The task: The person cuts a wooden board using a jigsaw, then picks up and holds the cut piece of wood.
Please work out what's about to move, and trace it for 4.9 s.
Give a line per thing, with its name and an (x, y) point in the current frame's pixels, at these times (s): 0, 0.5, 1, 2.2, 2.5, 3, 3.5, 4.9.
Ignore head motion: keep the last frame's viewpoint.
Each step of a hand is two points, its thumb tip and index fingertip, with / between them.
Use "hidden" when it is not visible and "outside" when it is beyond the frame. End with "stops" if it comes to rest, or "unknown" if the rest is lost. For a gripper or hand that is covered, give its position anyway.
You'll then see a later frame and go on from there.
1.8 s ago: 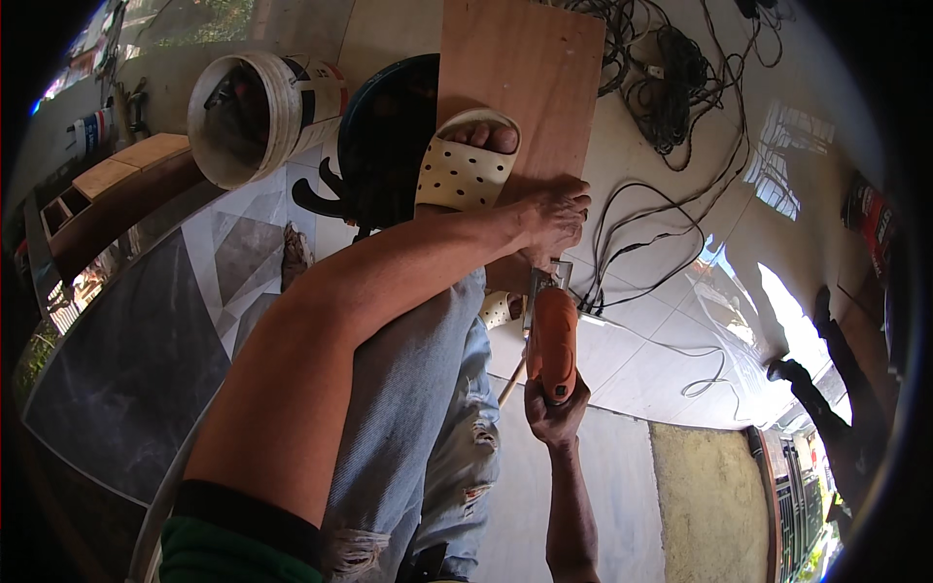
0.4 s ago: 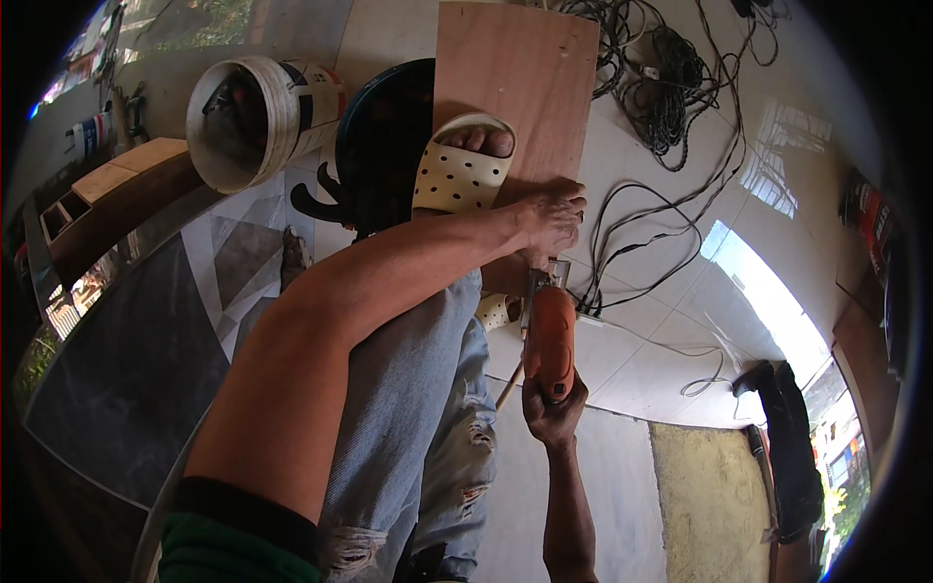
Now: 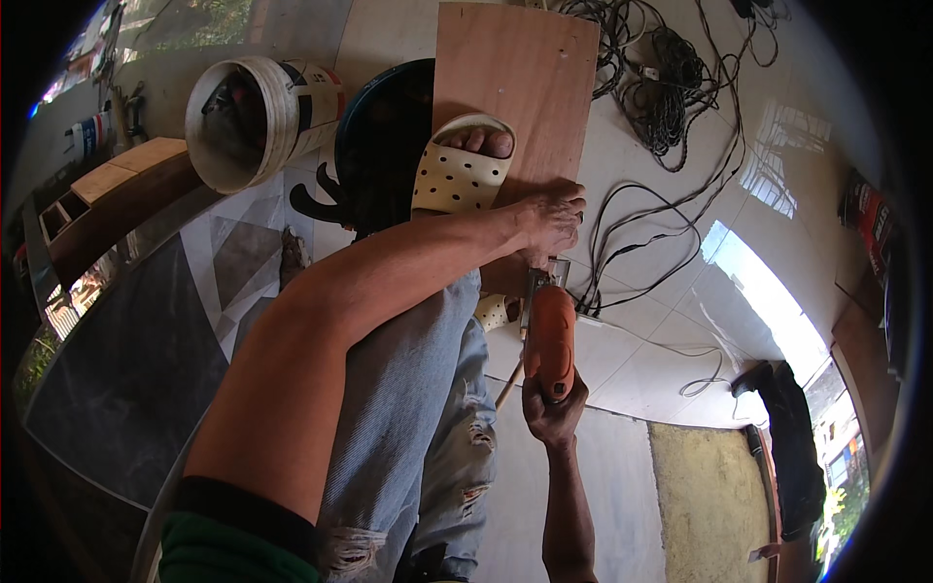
left hand: (543, 266)/(545, 234) (533, 262)/(545, 205) (537, 265)/(543, 215) (533, 256)/(540, 215) stops

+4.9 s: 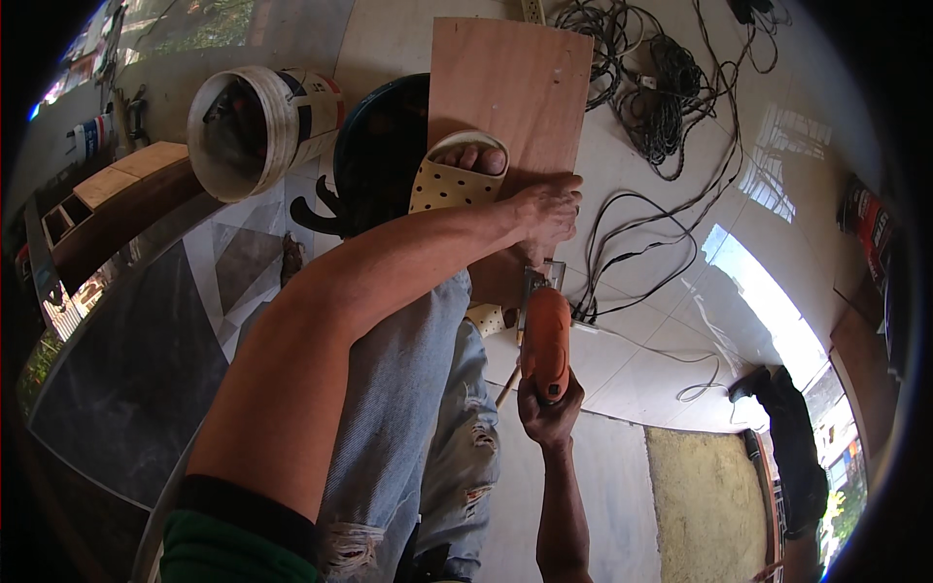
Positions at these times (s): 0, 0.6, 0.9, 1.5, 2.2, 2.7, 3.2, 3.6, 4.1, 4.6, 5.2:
left hand: (530, 264)/(537, 229) (532, 256)/(539, 232) (532, 259)/(536, 231) (532, 254)/(536, 231) (539, 263)/(541, 232) (540, 263)/(538, 234) (538, 264)/(538, 233) (539, 261)/(539, 232) (542, 244)/(550, 202) (536, 247)/(543, 203) (532, 250)/(542, 207)

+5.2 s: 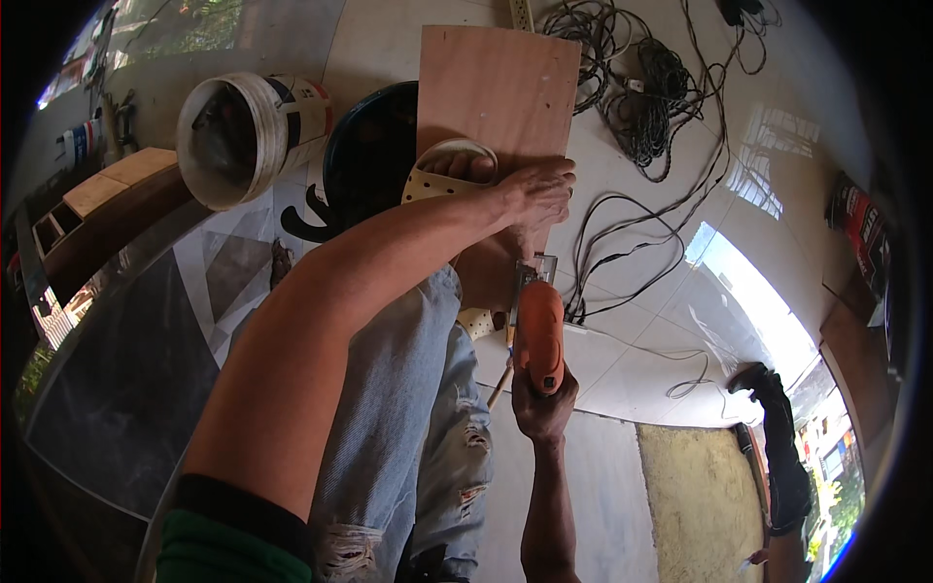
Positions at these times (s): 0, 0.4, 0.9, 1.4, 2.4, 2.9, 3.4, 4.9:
left hand: (520, 254)/(530, 212) (521, 256)/(530, 213) (525, 257)/(529, 212) (523, 251)/(533, 219) (526, 250)/(534, 216) (525, 251)/(532, 216) (526, 251)/(532, 215) (530, 227)/(538, 204)

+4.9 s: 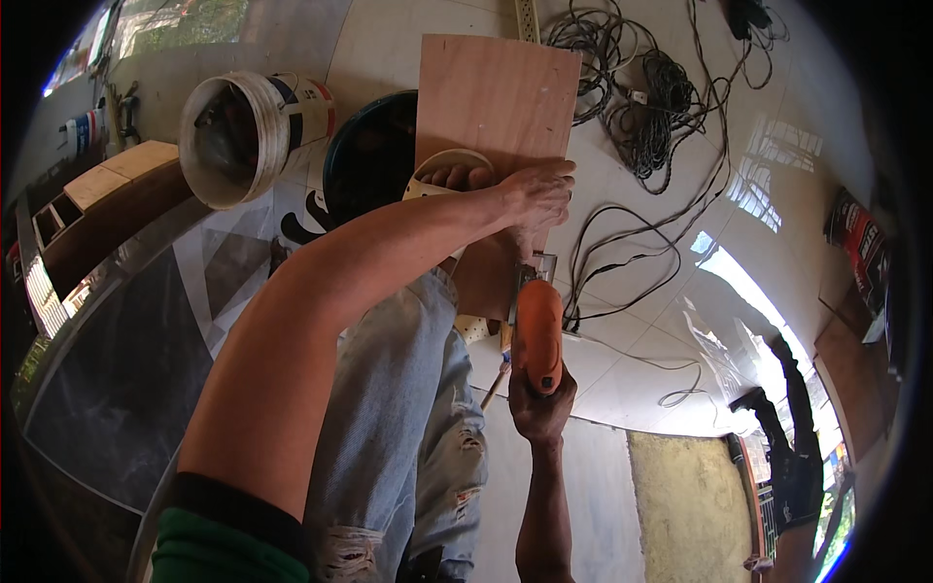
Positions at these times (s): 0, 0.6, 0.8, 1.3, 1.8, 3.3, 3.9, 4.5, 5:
orange jigsaw: (538, 326) (539, 326) (540, 326) (540, 324) (542, 323) hidden (567, 371) (564, 383) (570, 389)
left hand: (528, 236)/(536, 214) (520, 253)/(527, 214) (525, 254)/(530, 216) (521, 250)/(528, 215) (520, 241)/(534, 222) (614, 437)/(603, 404) (622, 444)/(651, 395) (620, 452)/(647, 407) (627, 455)/(655, 408)
right hand: (517, 371)/(531, 365) (516, 369)/(529, 362) (518, 366)/(528, 354) (517, 369)/(531, 361) (517, 366)/(532, 359) (499, 282)/(515, 279) unknown

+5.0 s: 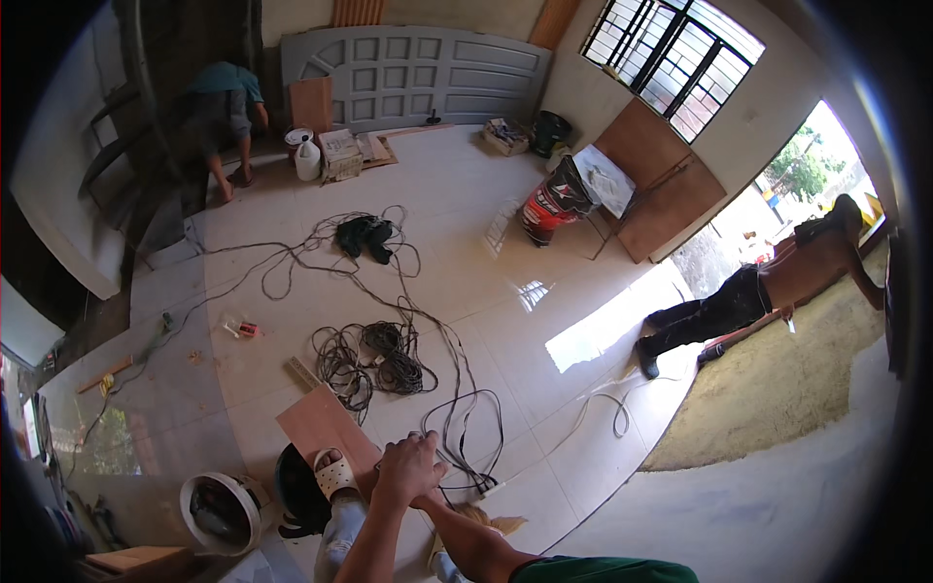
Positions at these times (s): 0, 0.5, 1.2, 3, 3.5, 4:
orange jigsaw: (383, 466) (384, 466) (419, 473) (387, 465) hidden hidden
left hand: (446, 465)/(430, 444) (448, 465)/(434, 444) (435, 477)/(422, 446) (449, 470)/(436, 452) (451, 434)/(438, 437) (449, 429)/(436, 436)

